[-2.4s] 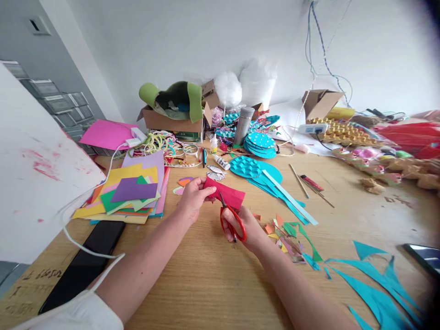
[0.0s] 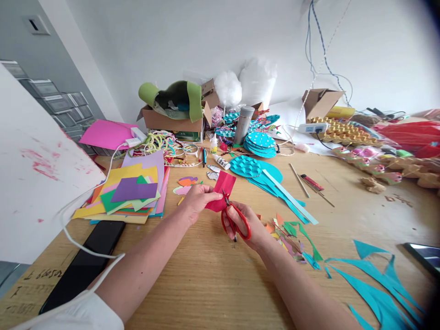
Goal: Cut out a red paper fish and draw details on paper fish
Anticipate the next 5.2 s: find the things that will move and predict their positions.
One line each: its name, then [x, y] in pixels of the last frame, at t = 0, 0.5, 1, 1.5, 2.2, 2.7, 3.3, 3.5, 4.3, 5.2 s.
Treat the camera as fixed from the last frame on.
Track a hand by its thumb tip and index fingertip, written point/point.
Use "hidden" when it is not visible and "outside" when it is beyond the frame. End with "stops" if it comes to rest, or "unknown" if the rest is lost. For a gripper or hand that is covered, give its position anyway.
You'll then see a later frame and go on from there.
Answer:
left hand: [225, 196]/[221, 199] [225, 196]/[223, 198] [224, 195]/[221, 196] [225, 195]/[222, 196] [224, 194]/[222, 196] [226, 195]/[223, 197] [226, 195]/[222, 198] [225, 196]/[221, 198] [228, 201]/[223, 200] [221, 193]/[215, 189]

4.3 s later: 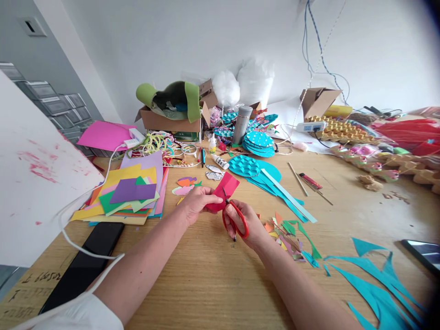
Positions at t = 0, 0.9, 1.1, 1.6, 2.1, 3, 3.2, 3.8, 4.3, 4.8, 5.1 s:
red paper piece: [223, 192] [223, 191] [222, 189] [212, 187] [215, 189] stops
left hand: [226, 200]/[222, 200] [219, 192]/[214, 189] [219, 190]/[214, 187] [212, 184]/[205, 179] [215, 187]/[209, 182] [218, 187]/[211, 182] [217, 188]/[211, 182] [219, 189]/[214, 181] [216, 187]/[212, 181] [218, 190]/[216, 184] [219, 190]/[216, 183]
right hand: [224, 204]/[228, 216] [222, 205]/[226, 221] [222, 205]/[225, 221] [217, 213]/[221, 228] [223, 205]/[222, 222] [225, 203]/[223, 221] [224, 204]/[223, 221] [226, 201]/[224, 218] [222, 208]/[223, 224] [223, 203]/[224, 221] [225, 203]/[225, 222]

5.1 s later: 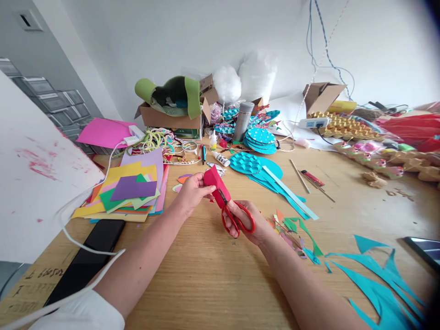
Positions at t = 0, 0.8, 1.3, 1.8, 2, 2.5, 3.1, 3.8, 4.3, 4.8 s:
right hand: [226, 200]/[226, 219] [226, 201]/[226, 218] [228, 201]/[227, 219] [224, 202]/[226, 218] [224, 202]/[226, 219] [221, 204]/[227, 219] stops

